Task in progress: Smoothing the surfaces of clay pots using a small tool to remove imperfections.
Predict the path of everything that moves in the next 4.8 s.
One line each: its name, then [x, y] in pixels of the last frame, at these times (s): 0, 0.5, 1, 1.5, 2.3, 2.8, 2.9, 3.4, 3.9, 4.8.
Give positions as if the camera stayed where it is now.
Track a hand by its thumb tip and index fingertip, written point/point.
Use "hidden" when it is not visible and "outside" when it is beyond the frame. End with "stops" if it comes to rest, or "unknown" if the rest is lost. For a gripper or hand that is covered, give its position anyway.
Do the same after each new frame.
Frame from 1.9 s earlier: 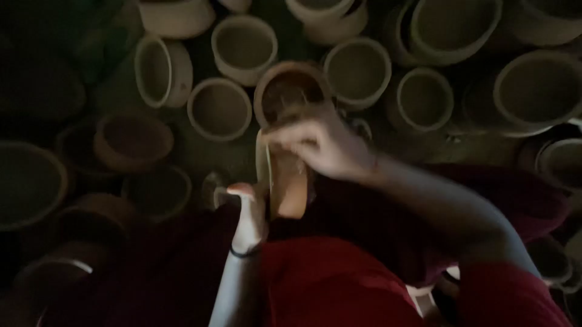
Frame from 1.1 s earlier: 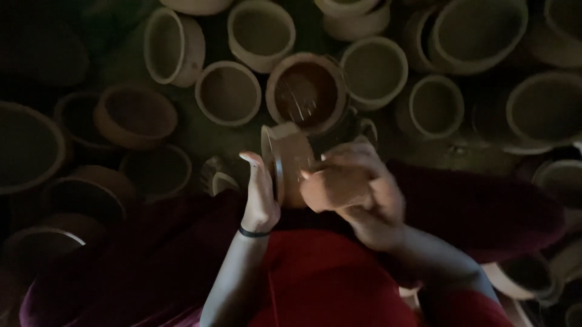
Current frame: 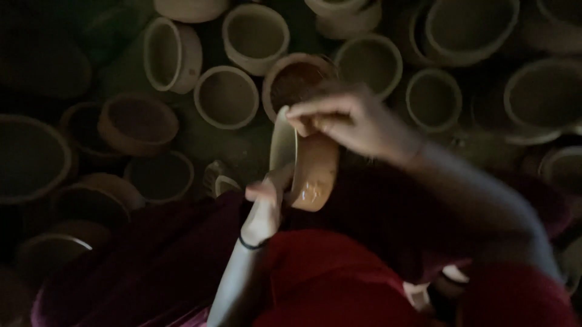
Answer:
shallow clay pot: [305, 159] [297, 161] [307, 164] [303, 164] [277, 115] [291, 105] [291, 105] [291, 105] [291, 105] [214, 109]
small orange-brown sponge: [309, 122] [312, 110] [322, 107] [318, 111] [356, 127] [266, 119] [299, 151] [262, 86] [282, 145] [390, 100]
left hand: [238, 161]/[290, 149] [259, 184]/[250, 183] [237, 205]/[284, 209] [234, 178]/[293, 175] [251, 96]/[271, 87] [202, 146]/[216, 139] [198, 147]/[210, 140] [201, 147]/[213, 144] [196, 144]/[216, 129] [157, 116]/[193, 92]
right hand: [315, 142]/[293, 134] [308, 125]/[289, 115] [318, 134]/[298, 127] [316, 125]/[294, 119] [362, 123]/[356, 107] [284, 122]/[272, 111] [306, 147]/[293, 148] [276, 74]/[258, 86] [295, 152]/[294, 131] [394, 106]/[399, 90]

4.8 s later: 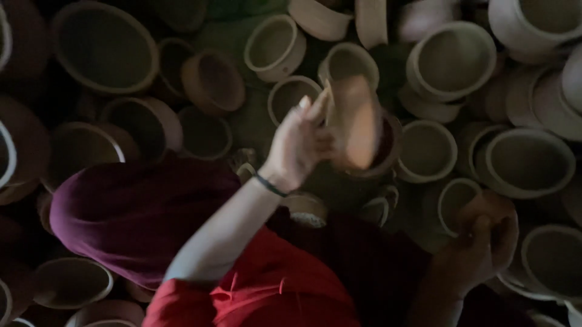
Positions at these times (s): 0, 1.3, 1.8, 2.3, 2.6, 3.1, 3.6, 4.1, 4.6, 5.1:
shallow clay pot: [275, 48] [275, 48] [275, 52] [295, 104] [336, 168] [348, 173] [355, 173] [347, 162] [349, 183] [345, 181]
small orange-brown sponge: [482, 213] [406, 181] [356, 145] [377, 159] [372, 167] [348, 177] [356, 179] [352, 223] [374, 175] [379, 210]
left hand: [303, 96]/[328, 95] [201, 33]/[195, 9] [285, 64]/[280, 67] [227, 99]/[262, 92] [274, 155]/[309, 151] [283, 159]/[325, 158] [290, 160]/[333, 159] [297, 164]/[320, 157] [302, 165]/[330, 161] [297, 161]/[323, 157]
right hand: [483, 221]/[496, 211] [408, 178]/[424, 161] [359, 150]/[359, 136] [382, 159]/[389, 148] [368, 184]/[378, 161] [353, 195]/[345, 178] [354, 187]/[341, 174] [351, 230]/[347, 222] [376, 193]/[374, 174] [382, 220]/[379, 207]

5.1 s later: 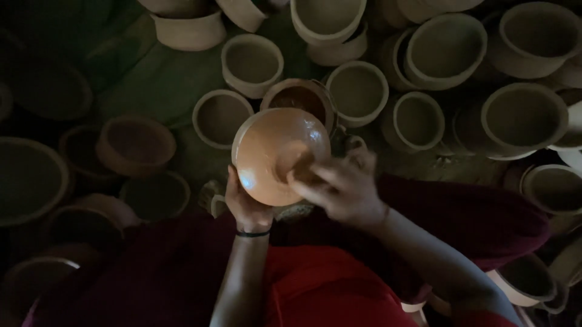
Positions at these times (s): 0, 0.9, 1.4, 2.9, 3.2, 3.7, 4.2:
shallow clay pot: [281, 156] [288, 153] [286, 154] [282, 177] [287, 172] [291, 173] [290, 181]
small orange-brown sponge: [305, 170] [311, 146] [279, 133] [289, 192] [304, 150] [294, 164] [295, 154]
left hand: [229, 165]/[251, 147] [223, 167]/[260, 146] [228, 170]/[269, 151] [237, 187]/[285, 181] [239, 160]/[276, 141] [240, 189]/[277, 181] [252, 173]/[290, 172]
right hand: [313, 175]/[302, 168] [332, 147]/[313, 142] [285, 151]/[270, 141] [290, 199]/[280, 196] [303, 178]/[288, 174] [308, 174]/[291, 173] [303, 169]/[288, 162]

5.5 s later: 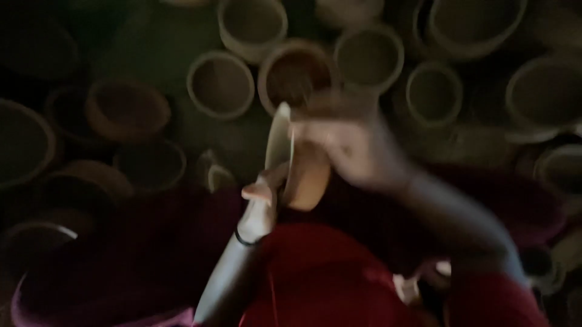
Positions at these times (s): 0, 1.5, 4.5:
shallow clay pot: [297, 158] [275, 146] [274, 120]
small orange-brown sponge: [307, 127] [355, 111] [247, 92]
left hand: [268, 179]/[276, 173] [222, 161]/[276, 153] outside
right hand: [305, 151]/[288, 144] [357, 109]/[349, 100] [262, 83]/[244, 89]

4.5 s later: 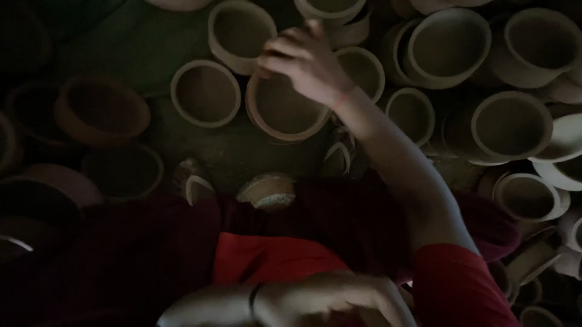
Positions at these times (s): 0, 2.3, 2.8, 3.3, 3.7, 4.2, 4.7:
shallow clay pot: [288, 100] outside outside hidden hidden hidden hidden
shallow clay pot: [206, 94] [206, 94] [206, 94] [206, 94] [206, 94] [235, 97] [243, 133]
small orange-brown sponge: [267, 65] hidden hidden hidden [329, 98] [304, 94] [304, 87]
left hand: outside outside outside outside [231, 112]/[229, 102] [249, 124]/[247, 125] [194, 139]/[211, 123]

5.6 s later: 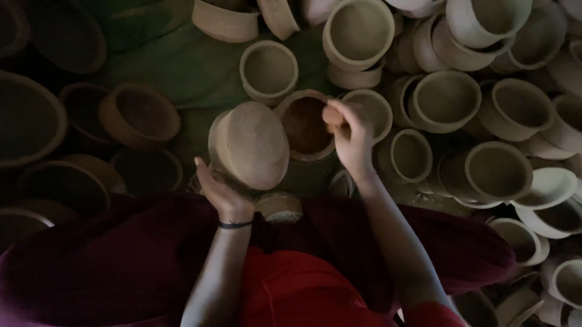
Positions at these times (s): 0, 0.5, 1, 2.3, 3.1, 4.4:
shallow clay pot: [249, 145] [271, 143] [274, 138] [278, 135] [294, 145] [321, 156]
small orange-brown sponge: [333, 115] [282, 171] [288, 175] [285, 179] [298, 117] [338, 115]
left hand: [196, 161]/[219, 147] [208, 157]/[238, 141] [207, 154]/[246, 139] [219, 153]/[245, 136] [219, 160]/[264, 154] [249, 181]/[284, 172]
right hand: [338, 124]/[336, 107] [294, 168]/[292, 150] [286, 185]/[277, 177] [281, 187]/[276, 172] [300, 133]/[290, 113] [336, 128]/[322, 113]

